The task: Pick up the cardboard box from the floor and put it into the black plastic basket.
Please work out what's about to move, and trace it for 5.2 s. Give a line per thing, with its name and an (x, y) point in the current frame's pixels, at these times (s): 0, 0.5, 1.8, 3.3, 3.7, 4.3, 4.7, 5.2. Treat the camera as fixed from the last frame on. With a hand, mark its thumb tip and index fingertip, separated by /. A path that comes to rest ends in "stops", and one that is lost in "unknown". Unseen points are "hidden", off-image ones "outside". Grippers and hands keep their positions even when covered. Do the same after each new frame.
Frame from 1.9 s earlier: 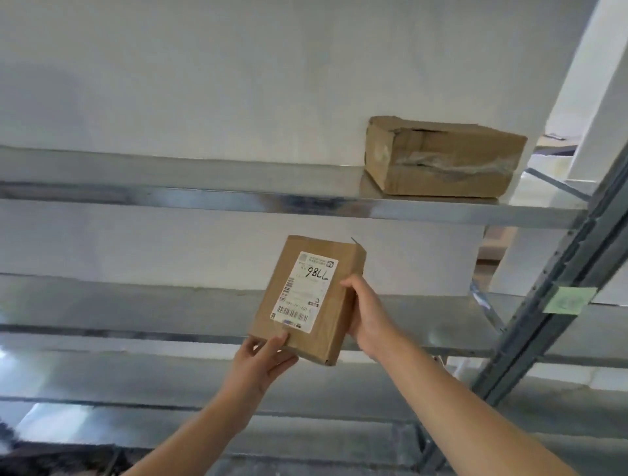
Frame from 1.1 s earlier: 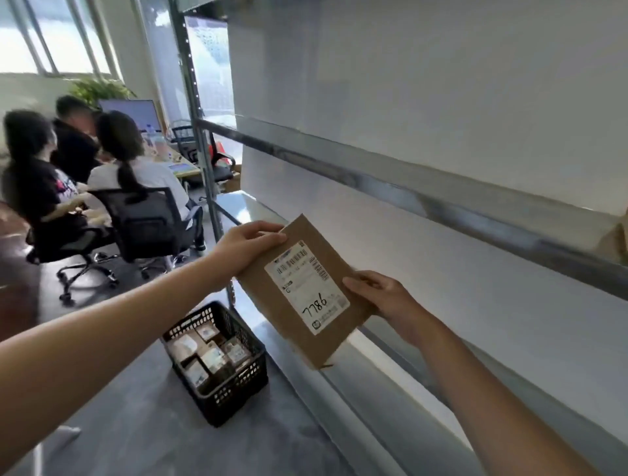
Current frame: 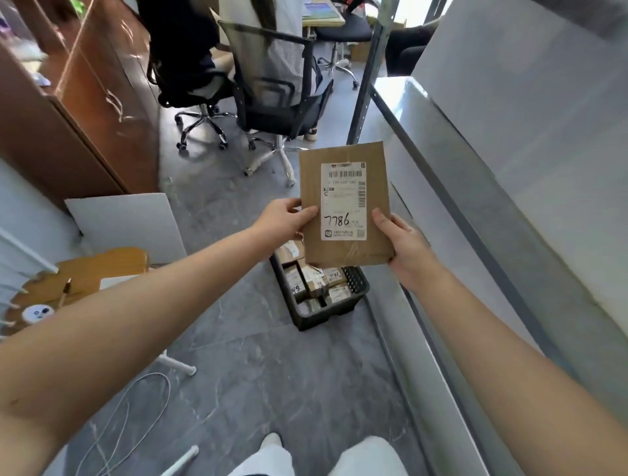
flat cardboard box marked 7786: (345, 205) (385, 202) (330, 250) (331, 265) (333, 250) hidden hidden hidden
left hand: (316, 208)/(313, 204) (338, 212)/(335, 207) (337, 261)/(334, 252) (337, 265)/(338, 256) (324, 241)/(319, 234) (340, 14)/outside outside outside
right hand: (372, 212)/(367, 212) (402, 206)/(407, 203) (338, 262)/(339, 250) (323, 288)/(325, 281) (334, 242)/(337, 231) (366, 10)/outside outside outside

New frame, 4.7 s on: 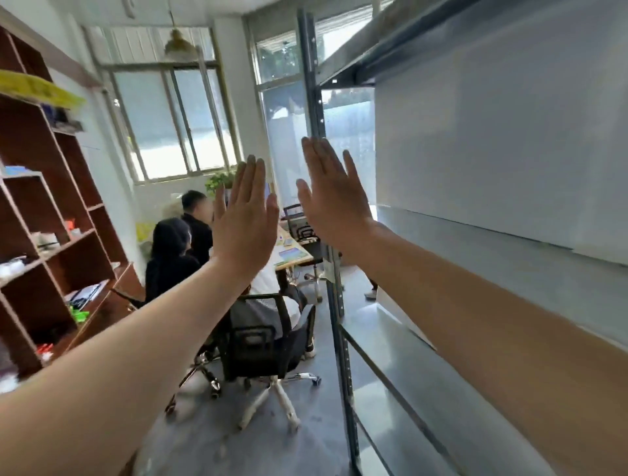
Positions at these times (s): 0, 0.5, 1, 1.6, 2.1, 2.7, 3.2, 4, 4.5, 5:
left hand: (270, 196)/(256, 162) (358, 268)/(354, 220) unknown
right hand: (303, 177)/(310, 135) (391, 293)/(399, 251) unknown

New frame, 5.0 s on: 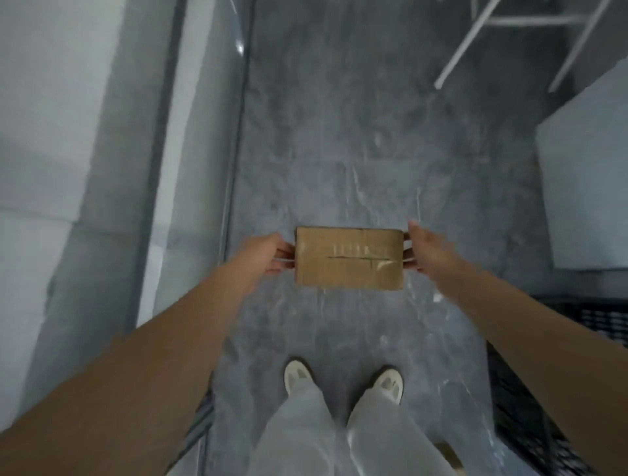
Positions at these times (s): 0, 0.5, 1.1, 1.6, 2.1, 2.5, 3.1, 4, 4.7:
oblong taped cardboard box with white label: (348, 258) hidden hidden hidden hidden hidden hidden outside outside

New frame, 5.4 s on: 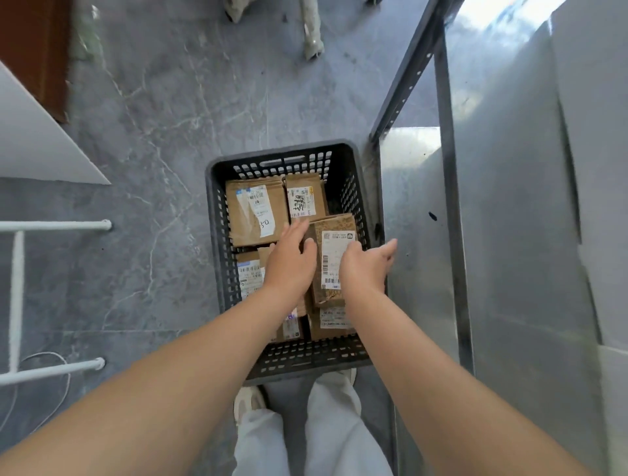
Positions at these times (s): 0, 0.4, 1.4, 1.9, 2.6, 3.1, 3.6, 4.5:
left hand: (310, 236)/(309, 214) outside unknown

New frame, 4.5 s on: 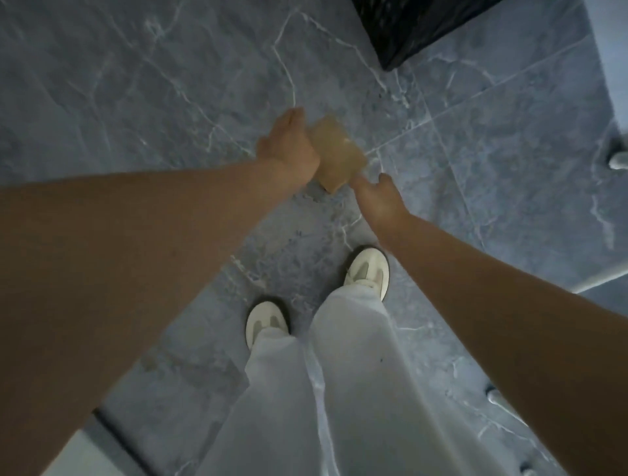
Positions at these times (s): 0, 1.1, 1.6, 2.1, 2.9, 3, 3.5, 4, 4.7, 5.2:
small cardboard box marked 9500: (335, 153) hidden hidden hidden hidden hidden hidden outside outside outside

